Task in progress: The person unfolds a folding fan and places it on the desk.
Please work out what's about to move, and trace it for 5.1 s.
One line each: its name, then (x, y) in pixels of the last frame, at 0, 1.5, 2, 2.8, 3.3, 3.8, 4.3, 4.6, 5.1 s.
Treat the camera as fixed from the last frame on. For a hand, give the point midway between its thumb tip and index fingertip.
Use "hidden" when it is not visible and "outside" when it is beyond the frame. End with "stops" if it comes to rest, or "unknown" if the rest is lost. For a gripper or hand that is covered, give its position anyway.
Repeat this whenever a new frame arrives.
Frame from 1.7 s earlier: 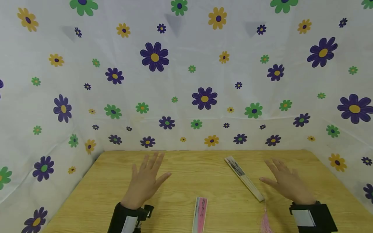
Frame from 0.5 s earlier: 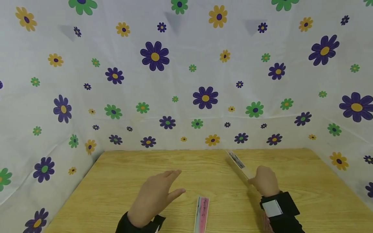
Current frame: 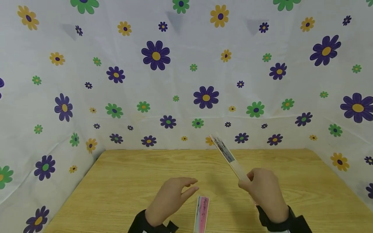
red blossom folding fan with tassel: (233, 164) (209, 179) (208, 176) (209, 173) (210, 170) (211, 171) (213, 178) (212, 178) (214, 183)
left hand: (194, 182) (201, 188) (199, 187) (196, 184) (194, 182) (195, 185) (194, 192) (193, 194) (193, 198)
right hand: (234, 180) (208, 191) (209, 188) (214, 185) (216, 183) (219, 184) (220, 189) (222, 193) (224, 197)

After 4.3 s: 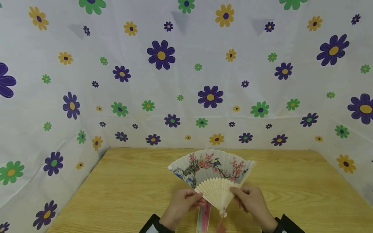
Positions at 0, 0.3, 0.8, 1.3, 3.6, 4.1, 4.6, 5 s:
red blossom folding fan with tassel: (216, 177) (216, 178) (217, 182) (221, 179) (273, 174) stops
pink and white folding fan: (202, 226) (202, 226) (202, 226) (202, 226) (203, 220) (205, 215) (203, 200) (217, 215)
left hand: (197, 191) (196, 192) (197, 196) (199, 194) (169, 218) (189, 231) (198, 211) (209, 228)
right hand: (223, 188) (225, 192) (227, 196) (231, 196) (190, 232) (193, 222) (208, 198) (208, 218)

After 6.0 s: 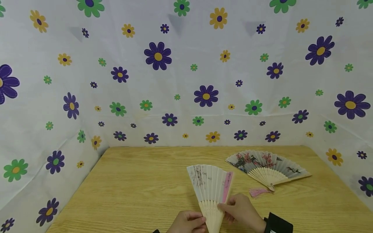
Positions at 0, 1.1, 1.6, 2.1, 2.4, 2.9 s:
pink and white folding fan: (212, 200) (208, 192) (204, 192) (206, 187) (206, 186) hidden
left hand: (200, 213) (195, 205) (193, 204) (192, 202) (191, 201) unknown
right hand: (214, 205) (220, 197) (221, 195) stops

